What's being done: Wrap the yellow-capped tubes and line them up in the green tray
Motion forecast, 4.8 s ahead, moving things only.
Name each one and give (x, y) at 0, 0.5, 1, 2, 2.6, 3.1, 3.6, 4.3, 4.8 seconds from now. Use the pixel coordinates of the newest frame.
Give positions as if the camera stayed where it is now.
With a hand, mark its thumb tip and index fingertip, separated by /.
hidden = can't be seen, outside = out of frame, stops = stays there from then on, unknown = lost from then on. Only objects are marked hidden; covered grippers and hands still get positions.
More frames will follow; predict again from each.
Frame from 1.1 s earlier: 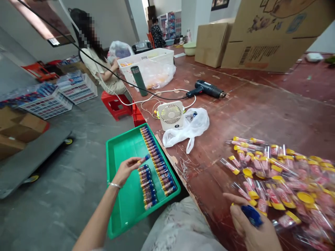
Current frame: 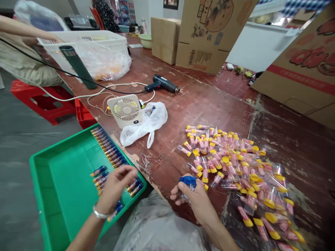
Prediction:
yellow-capped candy tube: hidden (202, 179) (205, 182) (196, 187) (195, 186) (194, 183) (191, 182) (191, 180) (129, 169)
bunch of blue shrink sleeves: (187, 185) (203, 191) (239, 190) (222, 179) (217, 186) (210, 185) (204, 186) (204, 185) (193, 188)
left hand: (137, 172)/(136, 173) (196, 197)/(190, 204) (198, 182)/(201, 181) (196, 194)/(193, 188) (198, 194)/(192, 181) (192, 186)/(192, 181) (191, 185)/(187, 183) (189, 183)/(186, 182) (127, 174)/(128, 169)
right hand: (179, 182)/(181, 185) (200, 190)/(201, 194) (232, 186)/(237, 196) (217, 177)/(219, 186) (201, 182)/(198, 183) (196, 184)/(192, 178) (190, 185)/(188, 179) (189, 182)/(187, 178) (178, 191)/(178, 184)

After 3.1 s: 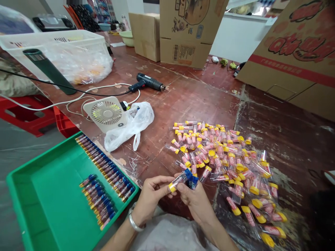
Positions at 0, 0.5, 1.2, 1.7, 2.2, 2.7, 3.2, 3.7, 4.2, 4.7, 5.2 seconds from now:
yellow-capped candy tube: (178, 181) (176, 181) (176, 179) (111, 177) (77, 181) (86, 179) stops
yellow-capped candy tube: hidden hidden hidden hidden hidden hidden hidden (197, 178) (199, 187) (195, 189) (190, 185)
bunch of blue shrink sleeves: (194, 182) (188, 184) (188, 183) (178, 187) (175, 184) (173, 182) (185, 183) (222, 179) (221, 179) (214, 177) (208, 178)
left hand: (175, 186)/(177, 180) (174, 184)/(172, 183) (173, 182)/(170, 182) (106, 182)/(110, 177) (77, 176)/(77, 174) (81, 169)/(80, 168) (179, 190)/(174, 193) (185, 179)/(190, 177) (186, 191)/(185, 186) (188, 197)/(183, 188) (186, 193)/(180, 185)
right hand: (179, 183)/(177, 176) (173, 185)/(173, 178) (172, 182)/(172, 177) (162, 193)/(164, 184) unknown

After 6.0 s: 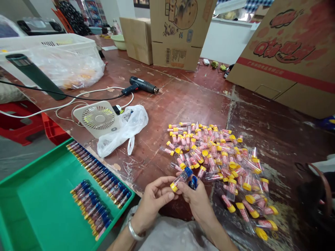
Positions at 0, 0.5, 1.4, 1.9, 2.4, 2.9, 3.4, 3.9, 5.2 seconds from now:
yellow-capped candy tube: (179, 181) (175, 182) (169, 184) (64, 188) (78, 183) (75, 186) stops
yellow-capped candy tube: (167, 151) (167, 151) (167, 151) (167, 151) (167, 151) (167, 151) (167, 151) (168, 150) (166, 180)
bunch of blue shrink sleeves: (193, 182) (185, 185) (181, 189) (171, 185) (161, 181) (151, 177) (175, 183) (193, 168) (183, 161)
left hand: (177, 194)/(177, 180) (172, 186)/(171, 183) (151, 192)/(152, 187) (62, 183)/(63, 180) (66, 181)/(67, 181) (147, 191)/(142, 187) (174, 188)/(173, 197) (165, 151)/(169, 150) (169, 184)/(166, 176)
right hand: (178, 182)/(178, 175) (172, 187)/(172, 179) (164, 191)/(167, 181) unknown

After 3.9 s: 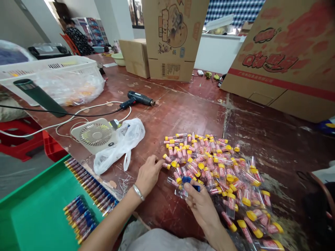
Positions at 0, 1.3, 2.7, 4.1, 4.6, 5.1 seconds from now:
yellow-capped candy tube: (164, 165) (160, 199) (161, 191) (155, 192) (51, 202) (65, 203)
bunch of blue shrink sleeves: (188, 185) (178, 178) (171, 194) (164, 198) hidden hidden
left hand: (161, 167)/(165, 165) (162, 206)/(160, 196) (156, 199)/(156, 193) (143, 202)/(144, 199) (47, 199)/(49, 197) (53, 199)/(53, 199)
right hand: (186, 185)/(190, 190) (180, 176)/(186, 183) (157, 197)/(160, 193) (147, 200)/(151, 192) unknown

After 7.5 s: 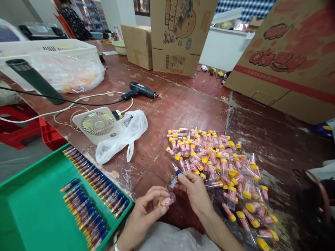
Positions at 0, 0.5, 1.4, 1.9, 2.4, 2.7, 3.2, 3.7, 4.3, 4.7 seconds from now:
yellow-capped candy tube: (167, 201) (163, 192) (169, 198) (160, 201) (158, 202) (156, 206) (152, 214) (147, 208) (154, 203) (155, 202)
blue shrink sleeve: (176, 178) (167, 180) (172, 183) (174, 176) (170, 180) (170, 178) (166, 182) stops
left hand: (168, 206)/(170, 198) (164, 198)/(167, 189) (170, 203)/(174, 194) (160, 206)/(163, 196) (158, 208)/(161, 198) (156, 208)/(160, 199) (164, 197)/(163, 194) (149, 205)/(153, 203) (155, 208)/(156, 200) (156, 207)/(157, 198)
right hand: (179, 175)/(178, 180) (179, 180)/(184, 196) (177, 184)/(171, 179) (175, 174)/(176, 180) (169, 177)/(166, 180) (169, 177)/(172, 184) (165, 183)/(164, 189) (165, 178)/(160, 179) (166, 177)/(174, 185) (167, 177)/(171, 185)

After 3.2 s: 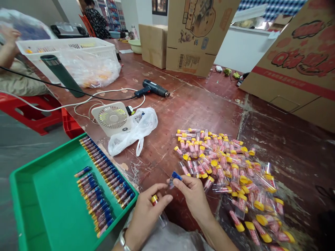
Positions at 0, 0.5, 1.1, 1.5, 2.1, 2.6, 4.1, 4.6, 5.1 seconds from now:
yellow-capped candy tube: (159, 208) (155, 202) (161, 199) (163, 197) (163, 190) (160, 188) (78, 172) (78, 174) (72, 170)
blue shrink sleeve: (174, 180) (173, 180) (176, 179) (175, 180) (165, 184) (162, 184) (81, 169) (80, 173) (74, 169)
left hand: (172, 194)/(170, 191) (157, 200)/(161, 198) (162, 204)/(163, 196) (163, 203)/(164, 195) (162, 199)/(160, 190) (158, 192)/(158, 187) (76, 178)/(79, 175) (75, 175)/(75, 173) (73, 168)/(75, 167)
right hand: (174, 180)/(172, 187) (174, 176)/(168, 176) (175, 175)/(182, 184) (175, 175)/(178, 183) (164, 186)/(164, 188) (161, 185)/(160, 186) unknown

